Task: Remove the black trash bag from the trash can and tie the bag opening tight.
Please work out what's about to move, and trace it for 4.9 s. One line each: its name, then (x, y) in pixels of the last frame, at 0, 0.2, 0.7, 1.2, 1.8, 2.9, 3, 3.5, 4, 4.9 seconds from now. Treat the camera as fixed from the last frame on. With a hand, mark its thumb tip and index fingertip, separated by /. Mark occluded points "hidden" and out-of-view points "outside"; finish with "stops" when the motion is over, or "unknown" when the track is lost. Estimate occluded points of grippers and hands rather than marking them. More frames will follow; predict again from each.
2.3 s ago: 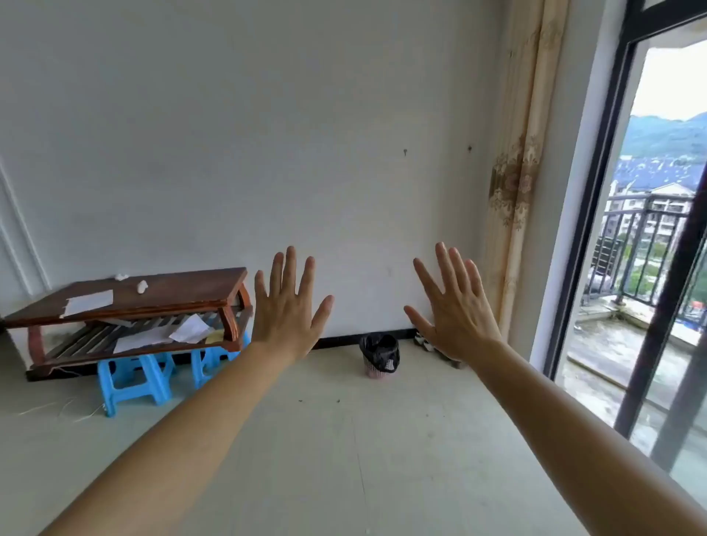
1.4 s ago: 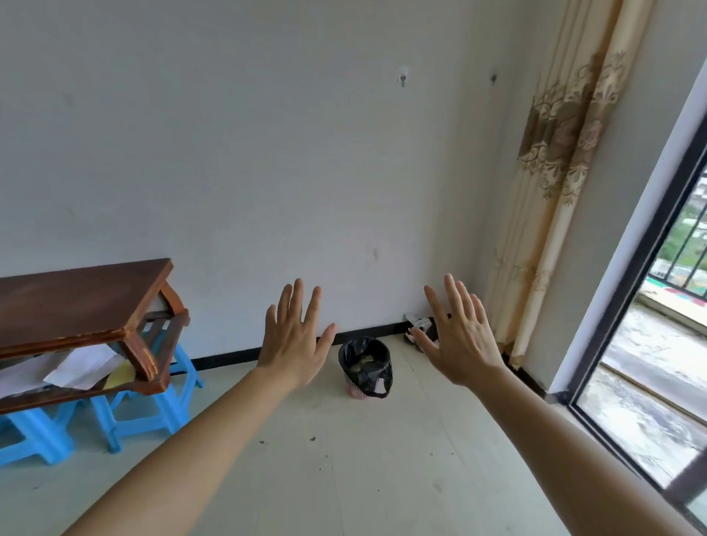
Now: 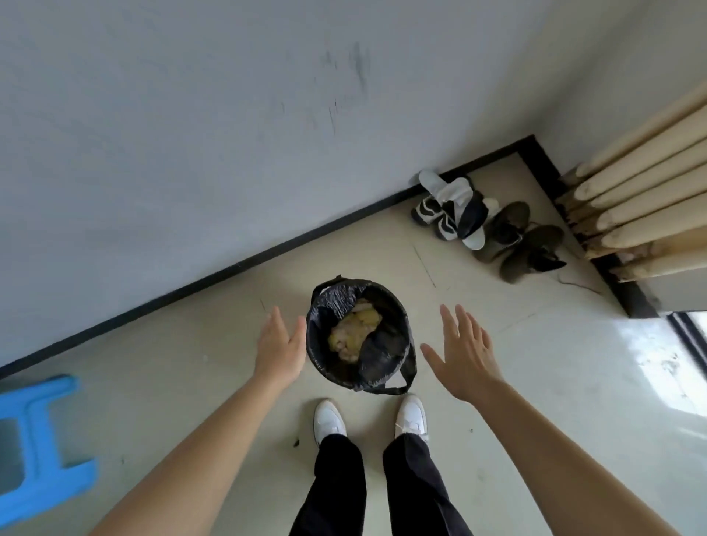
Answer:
black trash bag with food scraps: (359, 335) (359, 335) (362, 326) (366, 324) (370, 315) (196, 413) (196, 413) (220, 416) (220, 416) (227, 394)
left hand: (300, 318)/(273, 308) (310, 318)/(291, 322) (311, 303)/(318, 312) (307, 313)/(311, 322) (332, 307)/(333, 319) (79, 465)/(70, 476) (96, 462)/(91, 476) (178, 460)/(139, 462) (197, 491)/(144, 477) (179, 366)/(172, 359)
right hand: (425, 342)/(448, 304) (396, 342)/(426, 320) (401, 328)/(406, 329) (406, 336)/(417, 348) (406, 304)/(405, 295) (252, 373)/(262, 335) (248, 382)/(255, 345) (236, 452)/(270, 383) (261, 470)/(284, 396) (224, 358)/(225, 350)

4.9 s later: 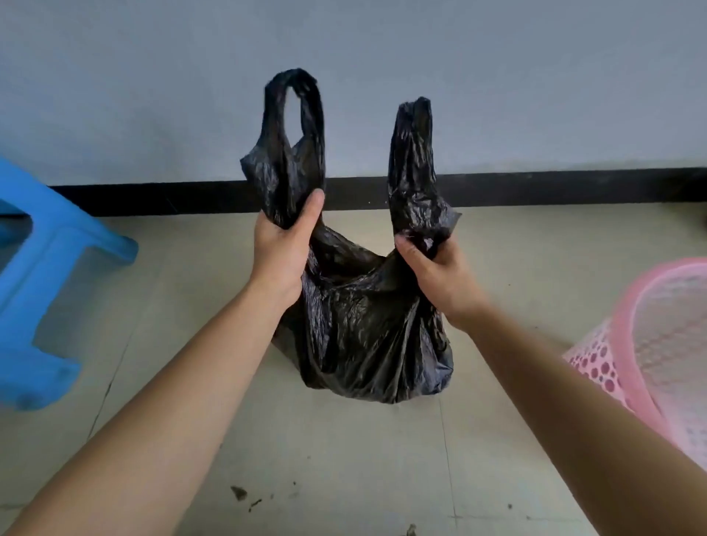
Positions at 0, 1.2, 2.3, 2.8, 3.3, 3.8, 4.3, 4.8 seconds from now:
black trash bag with food scraps: (367, 315) (355, 364) (327, 390) (316, 385) (324, 389) (337, 393) (347, 350) (358, 349)
left hand: (323, 197)/(309, 193) (298, 241)/(291, 302) (276, 268)/(298, 259) (305, 285)/(315, 288) (285, 278)/(302, 283) (296, 281)/(299, 308) (222, 302)/(218, 319) (320, 331)/(317, 341)
right hand: (395, 240)/(397, 233) (357, 310)/(377, 318) (385, 304)/(376, 307) (363, 316)/(366, 250) (349, 336)/(344, 341) (370, 257)/(350, 277) (486, 286)/(469, 291) (389, 305)/(395, 306)

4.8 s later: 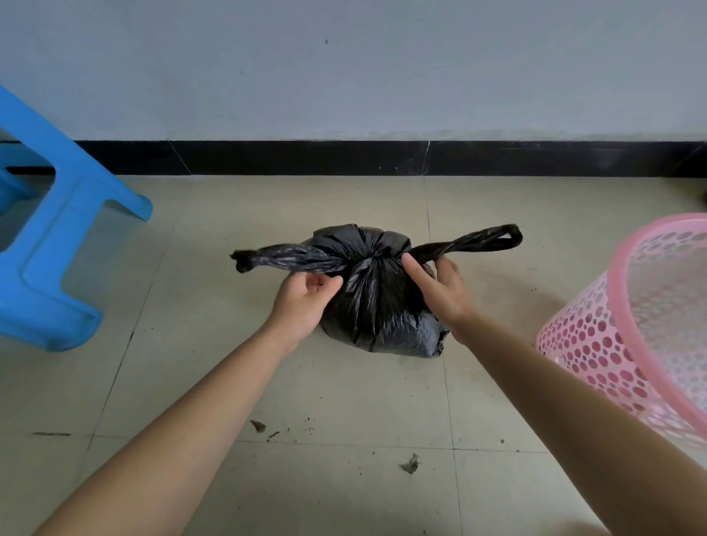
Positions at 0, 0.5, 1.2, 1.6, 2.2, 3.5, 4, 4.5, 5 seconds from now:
black trash bag with food scraps: (376, 293) (376, 306) (373, 340) (375, 330) (378, 332) (371, 308) (375, 326) (363, 312) (366, 325)
left hand: (339, 278)/(336, 287) (306, 241)/(316, 258) (354, 252)/(355, 273) (349, 248)/(342, 272) (356, 256)/(357, 284) (315, 235)/(329, 263) (343, 277)/(298, 273) (346, 282)/(315, 267) (341, 273)/(337, 264)
right hand: (405, 254)/(408, 260) (423, 250)/(422, 268) (370, 289)/(386, 295) (380, 282)/(387, 295) (393, 224)/(387, 230) (410, 217)/(392, 222) (396, 256)/(380, 272) (385, 265)/(379, 244) (372, 289)/(370, 278)

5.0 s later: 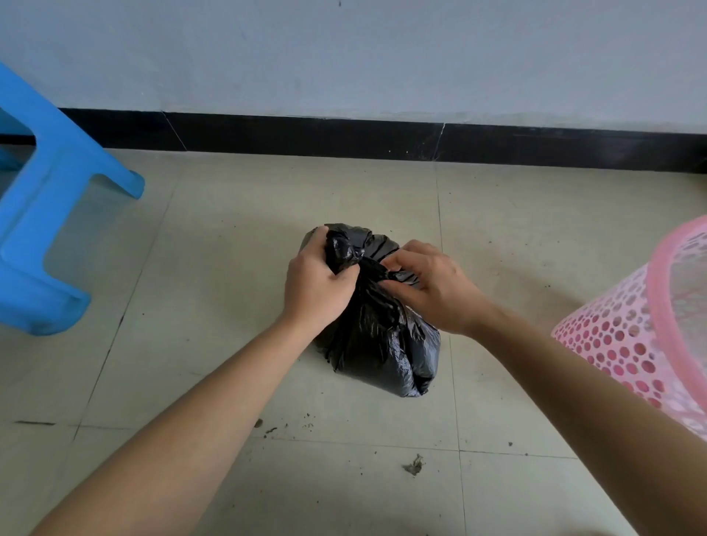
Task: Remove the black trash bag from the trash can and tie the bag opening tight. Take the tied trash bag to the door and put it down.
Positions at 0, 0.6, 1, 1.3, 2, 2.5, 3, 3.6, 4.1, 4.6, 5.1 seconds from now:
black trash bag with food scraps: (376, 320) (371, 323) (375, 324) (380, 321) (377, 298) (407, 10) hidden hidden hidden hidden hidden
left hand: (350, 263)/(346, 252) (359, 269)/(355, 251) (356, 275)/(348, 272) (361, 273)/(350, 273) (330, 239)/(343, 246) outside unknown
right hand: (383, 281)/(380, 269) (387, 288)/(375, 279) (394, 268)/(387, 244) (400, 262)/(400, 258) (420, 268)/(429, 251) outside unknown

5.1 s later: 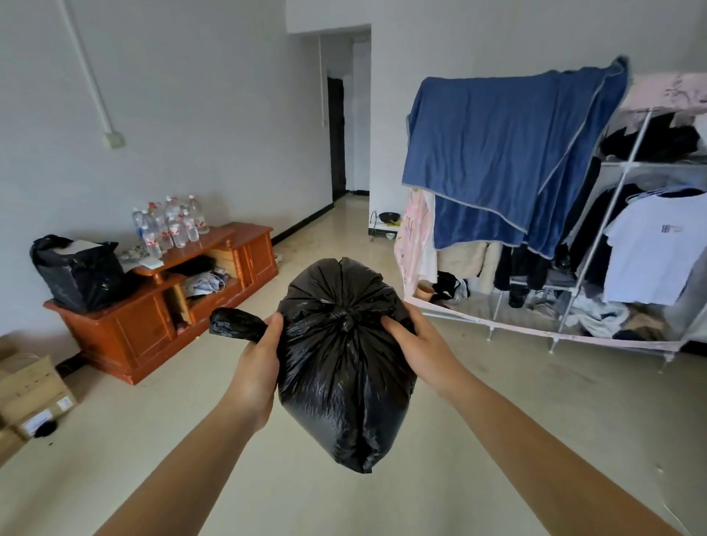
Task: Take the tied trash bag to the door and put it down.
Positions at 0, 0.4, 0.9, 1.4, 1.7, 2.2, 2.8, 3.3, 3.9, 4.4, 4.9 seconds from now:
black trash bag with food scraps: (346, 359) (317, 246) (339, 204) (331, 182) (331, 166) (340, 155) (327, 150) (332, 147) (327, 144) (333, 147) (336, 163)
left hand: (280, 313)/(302, 314) (282, 220)/(292, 222) (318, 186)/(323, 188) (315, 169)/(313, 178) (319, 154)/(322, 161) (332, 144)/(334, 149) (320, 142)/(322, 144) (327, 141)/(328, 141) (322, 139)/(323, 139) (329, 141)/(330, 143) (332, 159)/(332, 161)
right hand: (382, 314)/(382, 297) (339, 223)/(343, 220) (353, 191)/(355, 190) (340, 171)/(341, 171) (340, 158)/(341, 156) (347, 150)/(348, 150) (333, 146)/(333, 145) (338, 144)/(338, 143) (332, 141)/(333, 141) (338, 145)/(341, 146) (340, 162)/(340, 162)

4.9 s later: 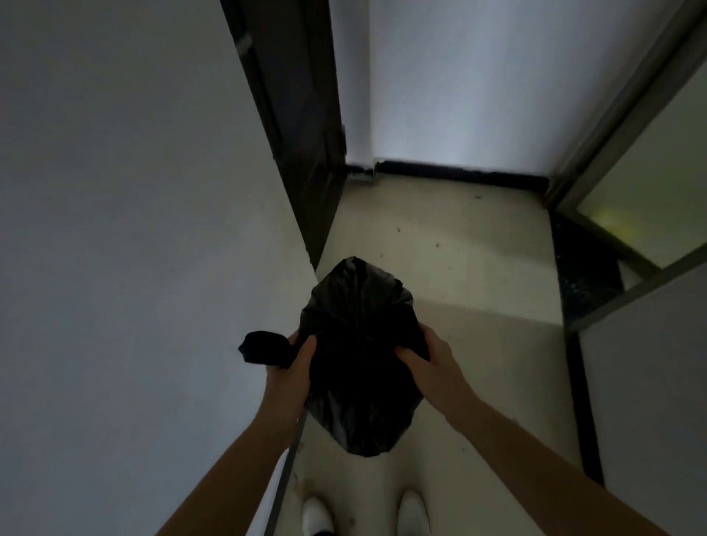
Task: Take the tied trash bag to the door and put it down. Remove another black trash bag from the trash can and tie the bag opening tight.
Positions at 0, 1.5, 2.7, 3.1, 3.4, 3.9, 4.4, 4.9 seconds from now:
left hand: (315, 334)/(313, 323) (368, 221)/(355, 196) unknown
right hand: (396, 346)/(398, 326) (451, 227)/(469, 201) unknown

